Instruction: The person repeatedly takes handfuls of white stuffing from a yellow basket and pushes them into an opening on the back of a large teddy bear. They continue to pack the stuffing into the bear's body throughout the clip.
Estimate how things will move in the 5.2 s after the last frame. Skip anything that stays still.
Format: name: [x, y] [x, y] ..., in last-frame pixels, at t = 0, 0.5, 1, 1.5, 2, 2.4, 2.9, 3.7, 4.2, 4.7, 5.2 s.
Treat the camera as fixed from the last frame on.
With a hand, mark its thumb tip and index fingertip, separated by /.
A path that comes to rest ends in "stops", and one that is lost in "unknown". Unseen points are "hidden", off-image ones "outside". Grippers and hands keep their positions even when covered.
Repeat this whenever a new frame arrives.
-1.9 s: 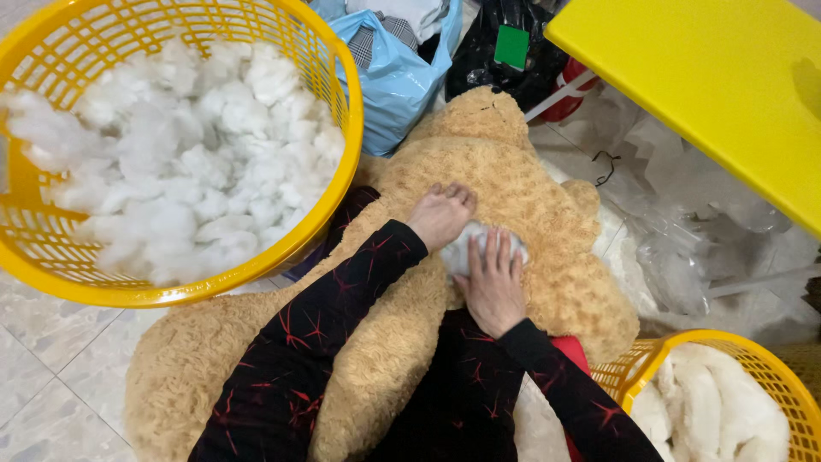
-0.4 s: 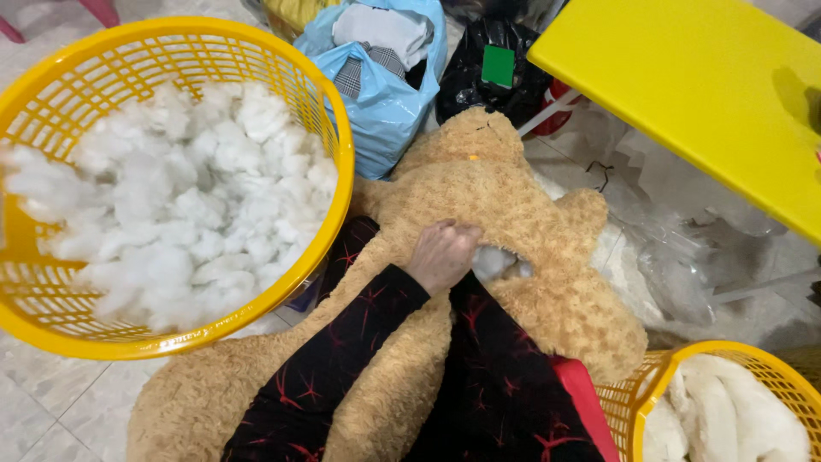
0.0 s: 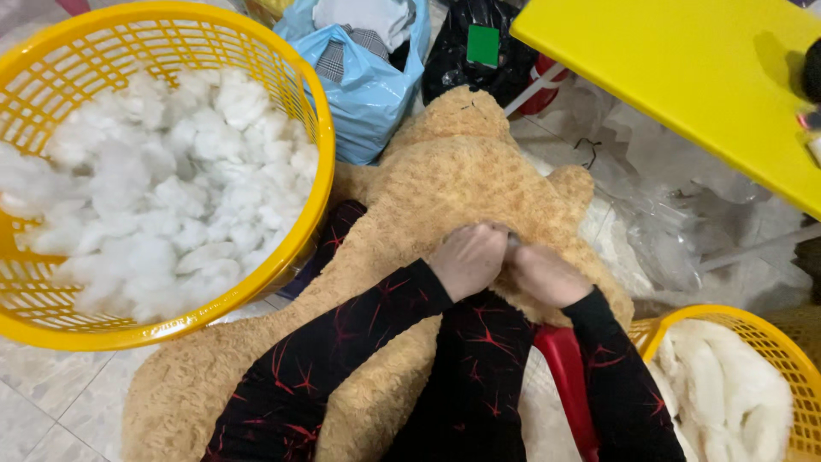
large tan teddy bear: [417, 263] [406, 246] [415, 257] [405, 275] [405, 275] [405, 275] [405, 275] [422, 275] [421, 265] [419, 288] [419, 288]
wad of white stuffing: hidden hidden hidden hidden hidden [302, 171] [523, 238] [531, 237] [601, 219] [523, 227] [484, 213]
left hand: [486, 251]/[488, 242] [474, 225]/[469, 230] [478, 276]/[472, 276] [270, 166]/[264, 165] [247, 197]/[251, 198] [272, 169]/[282, 153] [489, 237]/[490, 236] [477, 250]/[477, 225] [460, 243]/[456, 242] [511, 242]/[517, 207] [462, 190]/[465, 180]
right hand: [515, 267]/[504, 266] [527, 218]/[542, 201] [551, 210]/[572, 178] [341, 199]/[335, 179] [287, 173]/[278, 156] [314, 188]/[301, 157] [546, 232]/[544, 222] [540, 234]/[543, 228] [615, 218]/[622, 216] [539, 235]/[546, 207] [507, 233]/[506, 228]

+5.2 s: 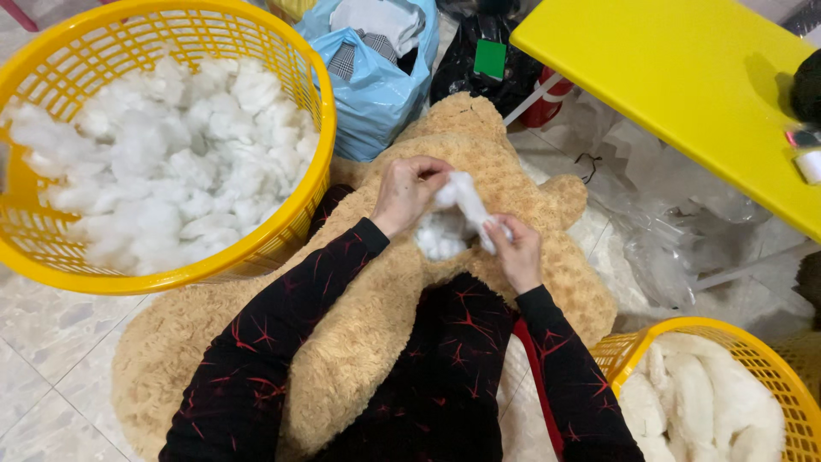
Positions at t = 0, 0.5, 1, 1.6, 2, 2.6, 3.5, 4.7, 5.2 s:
large tan teddy bear: [398, 269] [393, 268] [394, 273] [395, 263] [387, 273] [365, 247] [370, 256] [399, 267] [394, 271]
wad of white stuffing: [467, 201] [446, 173] [462, 207] [457, 221] [444, 240] hidden hidden hidden hidden
wad of white stuffing: hidden hidden hidden hidden hidden hidden [410, 170] [466, 234] [452, 239]
left hand: [444, 176]/[448, 167] [442, 170]/[445, 166] [458, 203]/[456, 198] [429, 241]/[435, 230] [424, 262]/[434, 256] [265, 180]/[264, 166] [402, 153]/[417, 138] [449, 267]/[447, 252] [426, 285]/[424, 281]
right hand: [489, 225]/[489, 220] [476, 246]/[475, 237] [480, 232]/[477, 220] [446, 241]/[469, 225] [465, 255]/[467, 230] [430, 238]/[424, 225] [423, 192]/[443, 155] [476, 276]/[488, 256] [468, 271]/[466, 262]

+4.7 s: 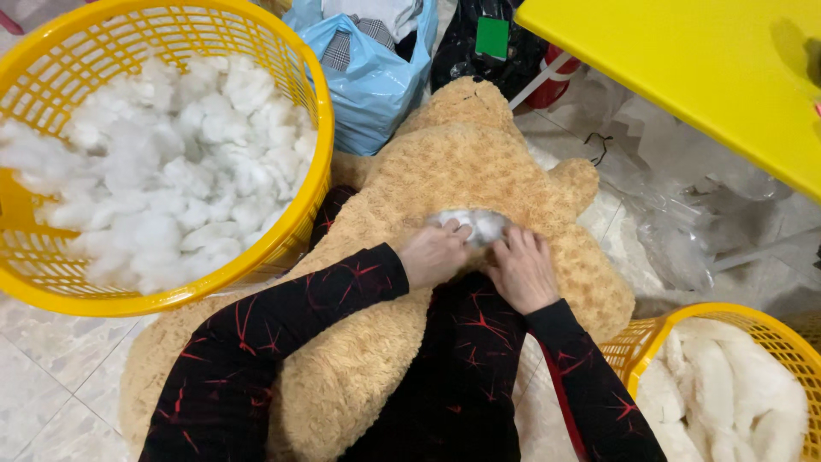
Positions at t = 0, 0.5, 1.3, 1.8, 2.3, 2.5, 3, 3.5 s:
large tan teddy bear: [404, 263] [399, 266] [394, 261] [382, 258] stops
wad of white stuffing: hidden hidden hidden hidden [156, 136] [151, 119] [242, 119] [529, 201]
left hand: [456, 262]/[453, 246] [433, 280]/[430, 276] [436, 275]/[432, 273] [171, 131]/[166, 121] [145, 117]/[131, 115] [135, 104]/[125, 103] [208, 111]/[199, 78] [407, 170]/[408, 158]
right hand: [484, 271]/[496, 249] [475, 265]/[473, 255] [453, 262]/[451, 251] [426, 236]/[426, 203] [375, 227]/[376, 203] [314, 208]/[305, 189] [264, 135]/[252, 103] [531, 206]/[526, 191]

